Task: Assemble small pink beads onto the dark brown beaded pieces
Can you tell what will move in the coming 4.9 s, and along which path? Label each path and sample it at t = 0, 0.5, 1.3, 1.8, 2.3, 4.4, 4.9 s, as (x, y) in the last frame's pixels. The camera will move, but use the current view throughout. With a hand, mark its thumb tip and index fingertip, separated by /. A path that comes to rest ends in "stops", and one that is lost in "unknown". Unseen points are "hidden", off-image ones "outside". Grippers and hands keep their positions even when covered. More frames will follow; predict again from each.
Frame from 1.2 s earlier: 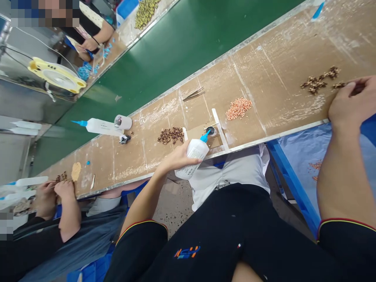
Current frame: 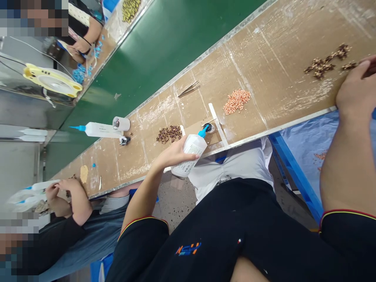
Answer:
white glue bottle with blue nozzle: (190, 154) (190, 153) (181, 150) outside outside hidden outside
left hand: (200, 156)/(194, 144) (199, 155)/(193, 142) (191, 155)/(185, 129) outside outside (133, 141)/(126, 135) (134, 145)/(132, 139)
right hand: (349, 79)/(362, 72) (349, 78)/(362, 70) (316, 102)/(321, 97) (356, 68)/(360, 63) (351, 70)/(352, 65) unknown

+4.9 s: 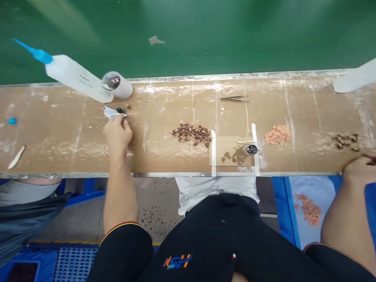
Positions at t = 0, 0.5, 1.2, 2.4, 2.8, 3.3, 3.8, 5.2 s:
dark brown and gold beaded piece: (124, 117) (136, 123) (175, 131) (170, 136) (172, 136) (216, 175) (242, 185) (232, 179)
left hand: (127, 124)/(126, 114) (139, 125)/(136, 121) (174, 135)/(175, 131) (171, 139)/(164, 131) (173, 140)/(171, 135) (215, 175)/(218, 171) (240, 188)/(245, 177) (236, 180)/(228, 175)

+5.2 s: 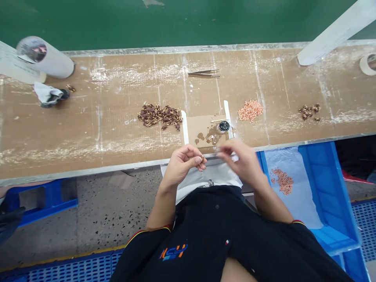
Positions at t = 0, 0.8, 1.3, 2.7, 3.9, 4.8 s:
dark brown and gold beaded piece: (202, 159) (192, 142) stops
small pink bead: hidden hidden hidden (258, 123) (230, 123) (235, 121)
left hand: (204, 159)/(200, 157) (191, 141)/(190, 139) (192, 142)/(192, 139) (194, 139)/(192, 137) (192, 140)/(193, 138) (191, 141)/(194, 136)
right hand: (221, 150)/(220, 150) (257, 125)/(255, 126) (259, 128)/(261, 130) (261, 128)/(263, 129) (236, 122)/(235, 126) (241, 120)/(241, 124)

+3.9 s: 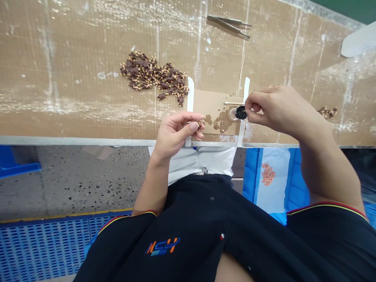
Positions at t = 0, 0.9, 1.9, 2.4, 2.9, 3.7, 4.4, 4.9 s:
dark brown and gold beaded piece: (199, 124) (200, 125) (200, 125) (215, 145) (218, 147) (218, 150) (216, 148) (219, 150)
small pink bead: (245, 110) (253, 108) (252, 102) (228, 151) (220, 149) (218, 148) (216, 147) (219, 149)
left hand: (203, 123)/(200, 120) (201, 126)/(203, 119) (203, 126)/(202, 120) (218, 148)/(214, 138) (223, 152)/(219, 144) (223, 155)/(222, 144) (217, 151)/(212, 143) (221, 152)/(213, 149)
right hand: (253, 111)/(250, 115) (261, 108)/(259, 114) (257, 102)/(256, 105) (229, 152)/(233, 157) (220, 151)/(225, 157) (219, 152)/(223, 157) (216, 155)/(219, 157) (214, 156)/(224, 159)

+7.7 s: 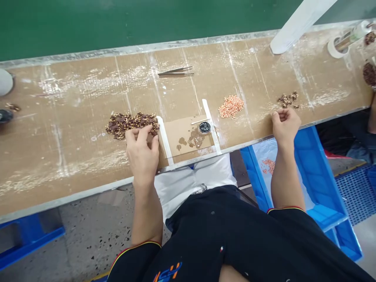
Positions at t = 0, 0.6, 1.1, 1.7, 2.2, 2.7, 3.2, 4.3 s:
dark brown and gold beaded piece: (150, 129) (143, 139) (132, 150) (159, 151) (159, 152) (155, 151) (167, 149) (166, 152)
small pink bead: hidden hidden hidden hidden hidden (229, 127) (214, 124) (210, 125)
left hand: (155, 138)/(153, 128) (141, 138)/(141, 141) (131, 146)/(129, 153) (160, 150)/(152, 159) (157, 154)/(161, 152) (157, 150)/(161, 147) (170, 149)/(171, 142) (170, 153)/(170, 144)
right hand: (271, 115)/(275, 115) (235, 123)/(236, 124) (234, 122)/(237, 123) (229, 122)/(230, 123) (229, 124)/(231, 127) (231, 127)/(234, 128) (219, 124)/(219, 127) (217, 123)/(217, 126)

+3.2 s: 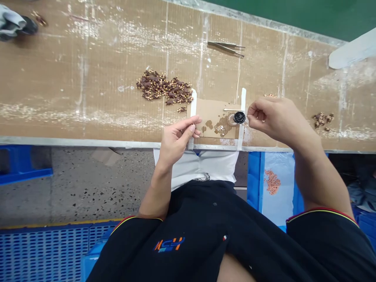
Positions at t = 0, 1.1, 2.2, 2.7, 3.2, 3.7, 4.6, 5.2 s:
dark brown and gold beaded piece: (195, 125) (193, 127) (196, 128) (197, 130) (218, 147) (217, 150) (216, 150) (211, 145)
small pink bead: (248, 116) (243, 116) (244, 128) (246, 131) (222, 149) (218, 150) (214, 146) (211, 143)
left hand: (200, 126)/(200, 119) (199, 130)/(199, 121) (200, 130)/(197, 124) (201, 132)/(199, 126) (219, 150)/(217, 143) (221, 154)/(218, 148) (222, 153)/(217, 148) (214, 147)/(210, 142)
right hand: (252, 118)/(252, 121) (251, 116)/(252, 119) (248, 129)/(249, 133) (250, 133)/(252, 137) (223, 150)/(225, 156) (221, 150)/(221, 158) (222, 152)/(217, 158) (216, 150)/(217, 148)

